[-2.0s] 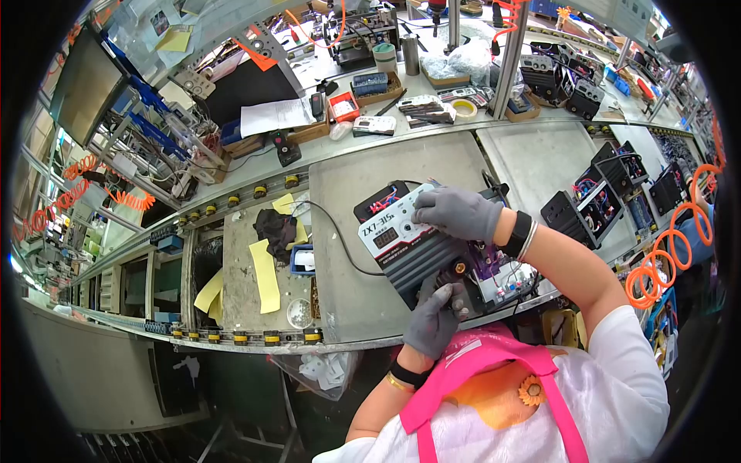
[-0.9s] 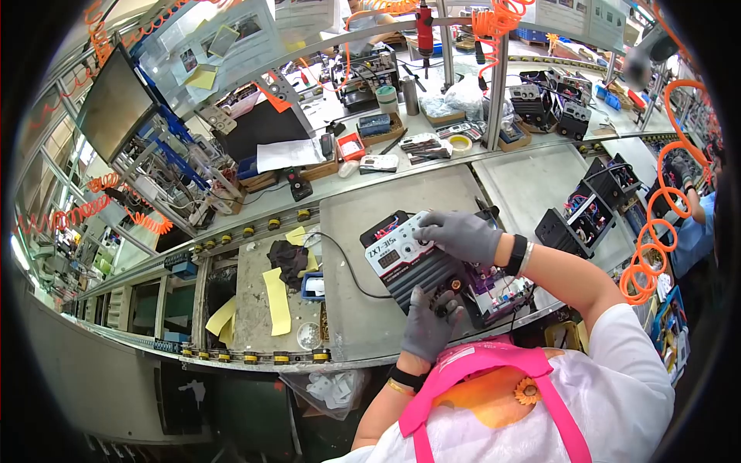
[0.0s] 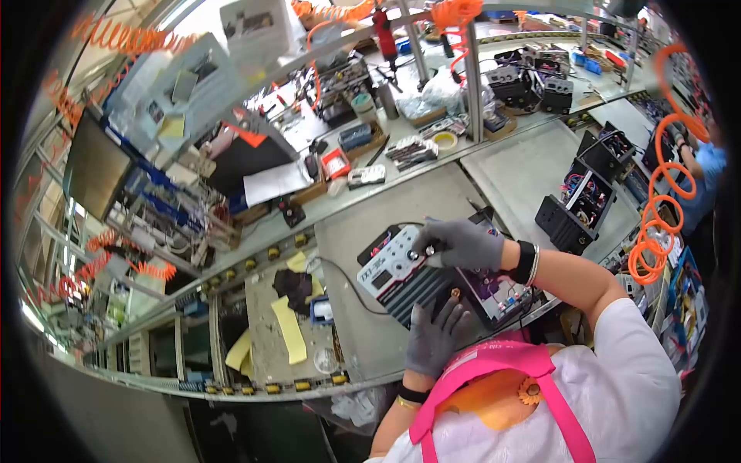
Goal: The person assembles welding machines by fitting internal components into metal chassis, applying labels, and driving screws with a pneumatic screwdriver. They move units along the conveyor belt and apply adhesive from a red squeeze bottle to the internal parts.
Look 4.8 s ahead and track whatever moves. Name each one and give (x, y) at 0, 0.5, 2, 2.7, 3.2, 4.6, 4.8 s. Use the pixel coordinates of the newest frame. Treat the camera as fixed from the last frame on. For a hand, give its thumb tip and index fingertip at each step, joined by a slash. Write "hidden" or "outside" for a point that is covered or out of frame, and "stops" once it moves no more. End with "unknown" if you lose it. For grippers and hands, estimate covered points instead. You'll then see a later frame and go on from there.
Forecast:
open black welding machine: (410, 278) (407, 277) (404, 282) (405, 283) (402, 283) (415, 312) (401, 284)
left hand: (414, 309)/(439, 300) (424, 311)/(436, 301) (430, 315)/(438, 306) (445, 316)/(445, 302) (443, 319)/(446, 308) (384, 369)/(410, 352) (360, 329)/(378, 316)
right hand: (432, 262)/(421, 253) (407, 262)/(395, 262) (403, 274)/(394, 276) (408, 279)/(400, 274) (403, 274)/(374, 250) (416, 260)/(418, 257) (414, 232)/(415, 231)

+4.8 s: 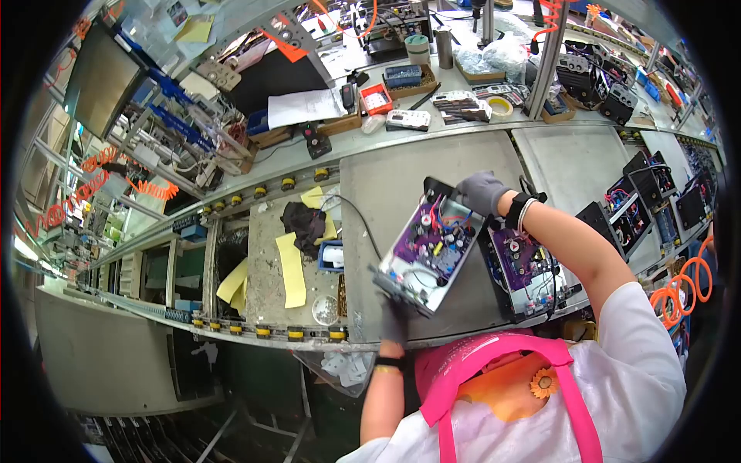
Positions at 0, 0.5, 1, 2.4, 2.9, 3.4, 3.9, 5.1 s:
open black welding machine: (431, 249) (441, 169) stops
open black welding machine: (523, 264) (523, 264) (517, 247) (480, 233) (476, 234) (460, 239) (323, 258) (204, 266)
gray conveyor pallet: (431, 234) (431, 234) (431, 234) (431, 234) (431, 234) (431, 234) (331, 253) (232, 243)
left hand: (377, 292)/(397, 279) (448, 261)/(451, 264) (480, 252)/(495, 266) (447, 270)/(419, 253) (445, 272)/(416, 254) (422, 276)/(393, 259) (320, 309)/(294, 309) (241, 253)/(247, 250)
right hand: (462, 198)/(462, 196) (517, 171)/(513, 168) (529, 193)/(536, 196) (539, 218)/(530, 224) (542, 227)/(542, 232) (530, 221)/(525, 234) (410, 256)/(409, 254) (460, 278)/(459, 274)

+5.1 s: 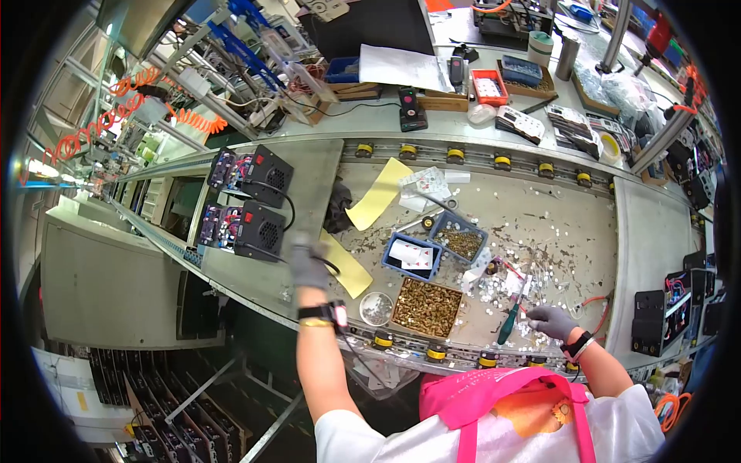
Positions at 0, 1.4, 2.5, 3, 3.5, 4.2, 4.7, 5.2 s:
open black welding machine: (662, 313) (662, 313) (662, 313) (662, 313) (572, 311) (558, 284) (545, 261) (544, 275)
open black welding machine: (698, 281) (698, 281) (698, 281) (698, 281) (698, 281) (678, 289) (657, 282) (627, 296)
gray conveyor pallet: (654, 269) (654, 269) (640, 272) (599, 280) (558, 271) stops
dark cloth rag: (337, 208) (387, 191) (469, 225) stops
left hand: (300, 235)/(307, 232) (447, 234)/(442, 209) (520, 394)/(522, 383) (484, 351)/(485, 336) (576, 356)/(569, 328) (572, 327)/(575, 312) (544, 312)/(551, 301) (525, 321)/(530, 312)
right hand: (532, 324)/(530, 317) (567, 324)/(564, 319) (590, 317)/(601, 302) (527, 369)/(526, 356) (677, 303)/(683, 297) (670, 297)/(677, 294) (662, 289)/(662, 290) (605, 314)/(609, 305)

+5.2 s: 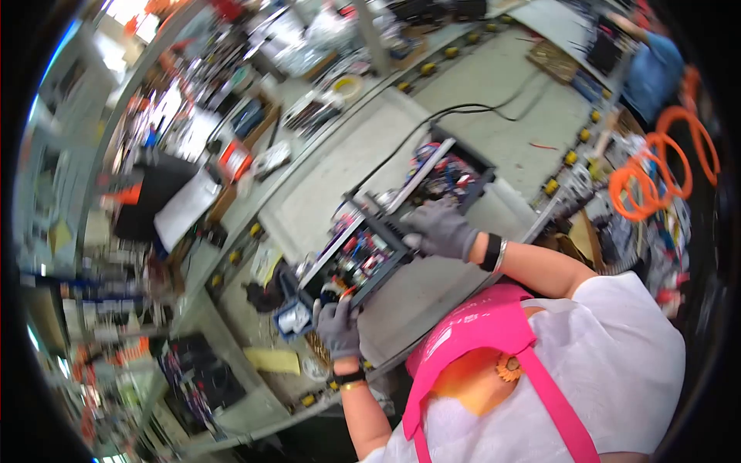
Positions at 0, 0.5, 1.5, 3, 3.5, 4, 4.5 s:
yellow-backed label sheet: hidden (663, 214) (678, 210) (457, 288) (459, 347) (439, 369) (424, 376)
silver sticker label: hidden hidden hidden (486, 232) (438, 310) (400, 295) (392, 281)
left hand: (355, 308)/(350, 300) (382, 301)/(363, 286) (513, 305)/(499, 277) (456, 320)/(417, 282) (432, 322)/(437, 319) (406, 352)/(405, 341) (394, 364)/(394, 354)
right hand: (409, 239)/(409, 225) (647, 232)/(651, 224) (647, 243)/(648, 233) (498, 220)/(490, 221) (466, 301)/(450, 290) (403, 292)/(397, 286) (393, 280)/(394, 274)

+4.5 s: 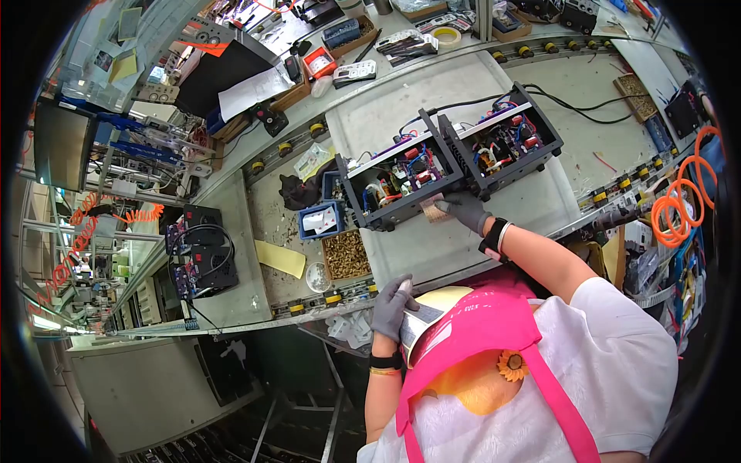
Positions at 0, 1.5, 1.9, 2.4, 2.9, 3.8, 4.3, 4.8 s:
yellow-backed label sheet: (431, 310) (442, 248) (452, 233) (451, 238) (436, 259) (443, 257) (448, 252) (443, 257)
left hand: (407, 283)/(411, 276) (416, 206)/(429, 213) (418, 202)/(425, 214) (421, 210)/(430, 210) (418, 236)/(417, 237) (432, 230)/(434, 231) (435, 218)/(438, 213) (420, 232)/(428, 238)
right hand: (436, 206)/(437, 204) (453, 226)/(450, 223) (474, 224)/(468, 222) (478, 222)/(473, 220) (451, 211)/(448, 204) (448, 204)/(449, 198) (442, 210)/(444, 204) (448, 222)/(448, 220)

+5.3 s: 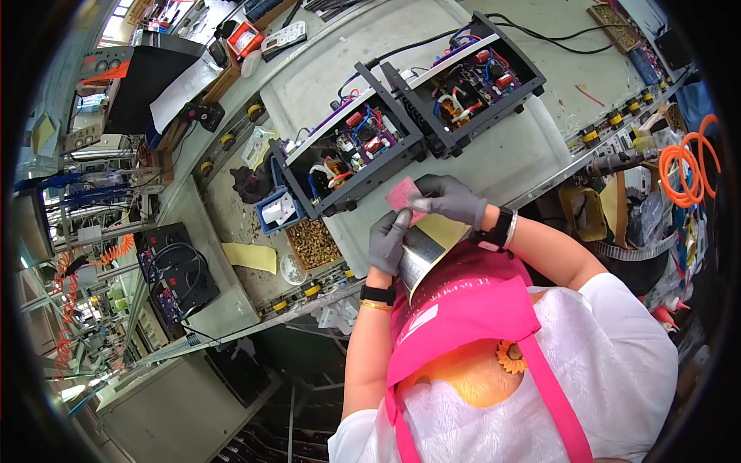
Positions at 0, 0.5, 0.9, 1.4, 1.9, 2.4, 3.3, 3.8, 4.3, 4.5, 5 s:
yellow-backed label sheet: (426, 245) (419, 236) (415, 233) (413, 230) (409, 248) (429, 274) (508, 251) (516, 198) (536, 231) (534, 218) (533, 200)
silver sticker label: (404, 197) (394, 177) (394, 178) (394, 179) hidden hidden hidden hidden hidden hidden hidden
silver sticker label: hidden hidden hidden hidden hidden hidden (511, 242) (549, 159) (536, 169) (529, 146) (507, 119)
left hand: (407, 212)/(412, 213) (395, 210)/(398, 200) (384, 212)/(390, 208) (390, 196)/(386, 180) (389, 216)/(392, 202) (415, 248)/(418, 229) (507, 239)/(495, 217) (487, 205)/(478, 192) (532, 184)/(527, 183) (530, 174)/(517, 166) (529, 151)/(518, 134)
right hand: (412, 203)/(407, 199) (400, 179)/(397, 173) (399, 176)/(396, 171) (397, 174)/(396, 169) (409, 187)/(407, 184) (423, 240)/(415, 242) (524, 227)/(511, 209) (566, 145)/(554, 141) (556, 169)/(545, 152) (541, 144)/(529, 142) (515, 119)/(507, 119)

